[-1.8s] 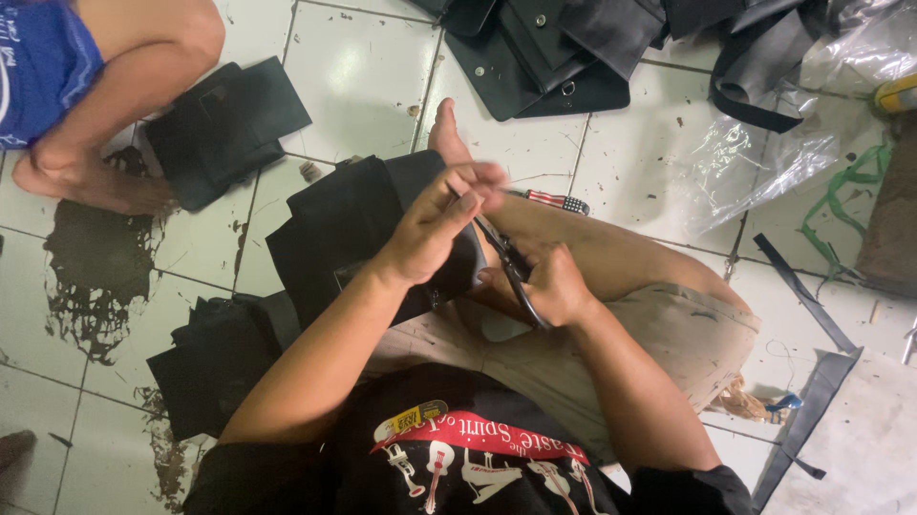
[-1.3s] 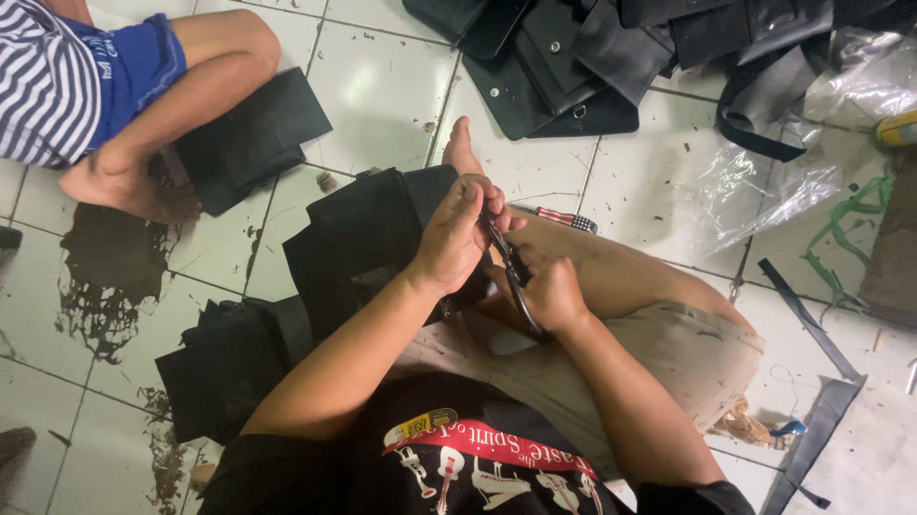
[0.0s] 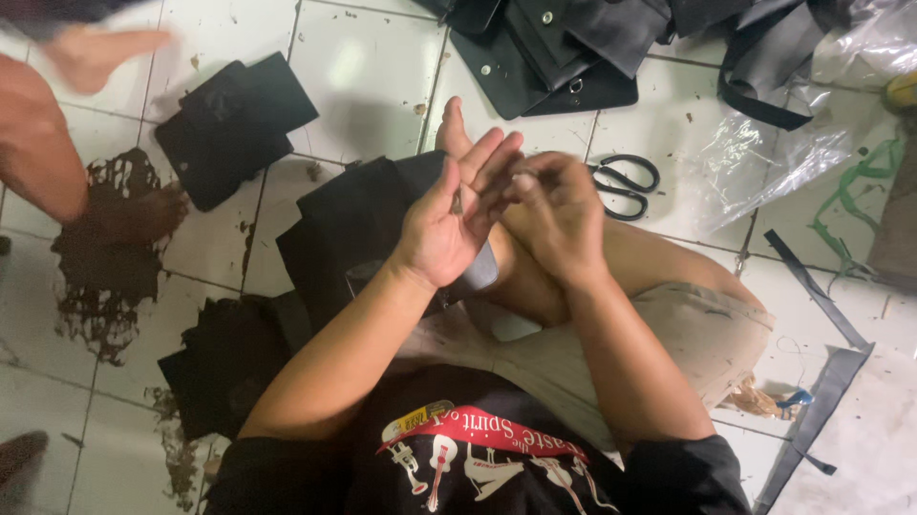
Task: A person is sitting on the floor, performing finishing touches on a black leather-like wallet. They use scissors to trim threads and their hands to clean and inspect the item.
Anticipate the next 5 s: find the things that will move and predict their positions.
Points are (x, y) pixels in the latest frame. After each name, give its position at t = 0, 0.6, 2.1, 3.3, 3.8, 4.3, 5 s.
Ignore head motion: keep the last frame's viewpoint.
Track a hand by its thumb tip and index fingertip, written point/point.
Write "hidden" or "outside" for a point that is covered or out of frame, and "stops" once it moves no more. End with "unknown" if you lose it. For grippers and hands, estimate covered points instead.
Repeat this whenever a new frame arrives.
black leather wallet with flap and clear window: (372, 236) (372, 236) (372, 236) (386, 244) (404, 242) stops
small brownish rubber cleaning piece: (457, 202) (487, 214) (469, 234) (468, 236) (392, 204) (383, 191) (384, 192)
left hand: (452, 161)/(498, 131) (475, 174)/(530, 138) (452, 228)/(452, 222) (269, 252)/(275, 233) (407, 266)/(362, 188) (381, 238)/(363, 188) (385, 241)/(363, 189)
right hand: (518, 182)/(520, 164) (489, 216)/(483, 221) outside (472, 242)/(476, 226) (393, 208)/(395, 188) (390, 193)/(387, 192) (393, 198)/(394, 202)

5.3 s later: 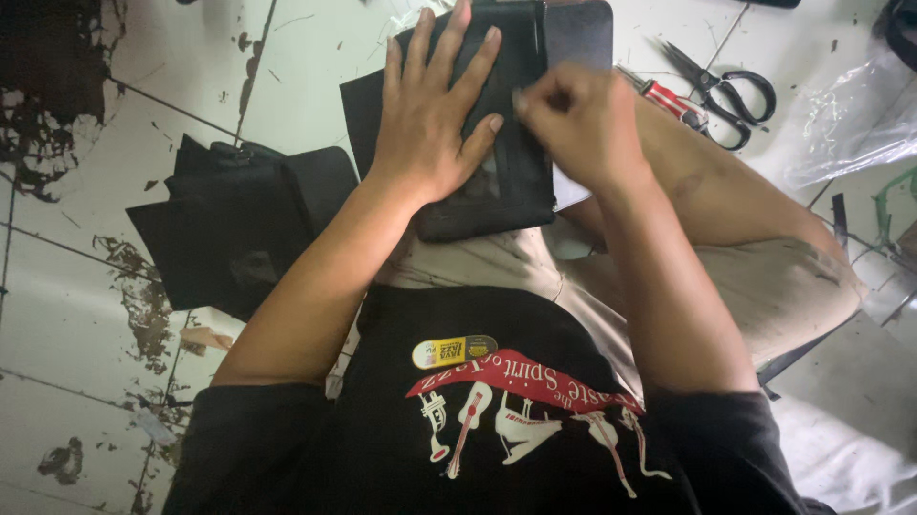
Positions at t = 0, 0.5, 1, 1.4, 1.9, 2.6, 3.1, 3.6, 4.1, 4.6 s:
small brownish rubber cleaning piece: (519, 99) (554, 207) (552, 147) (506, 78) (590, 92) (538, 71) (558, 177) (546, 68) (537, 131) (543, 173)
left hand: (500, 122)/(498, 39) (500, 112)/(490, 35) (499, 121)/(450, 12) (476, 97)/(441, 14) (385, 123)/(337, 85) (525, 171)/(531, 58) (526, 169)/(532, 59) (528, 171)/(532, 59) (528, 168)/(532, 58) (525, 163)/(524, 55)
right hand: (524, 105)/(529, 114) (554, 215)/(556, 218) (556, 149)/(556, 157) (518, 86)/(520, 91) (595, 96)/(602, 99) (545, 77)/(544, 86) (567, 172)/(564, 180) (557, 82)/(553, 88) (547, 133)/(547, 140) (555, 172)/(551, 179)

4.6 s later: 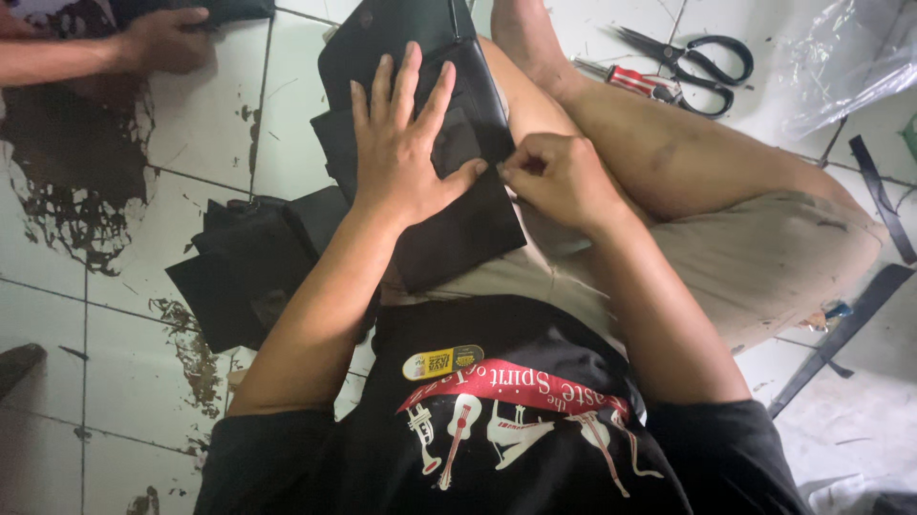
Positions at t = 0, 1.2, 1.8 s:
black leather wallet with flap and clear window: (420, 146) (454, 124) (458, 98)
small brownish rubber cleaning piece: (502, 169) (597, 123) hidden
left hand: (484, 163)/(452, 66) (502, 140)/(479, 49) (505, 218)/(464, 129)
right hand: (512, 166)/(510, 173) (596, 125)/(601, 114) (731, 63)/(747, 41)

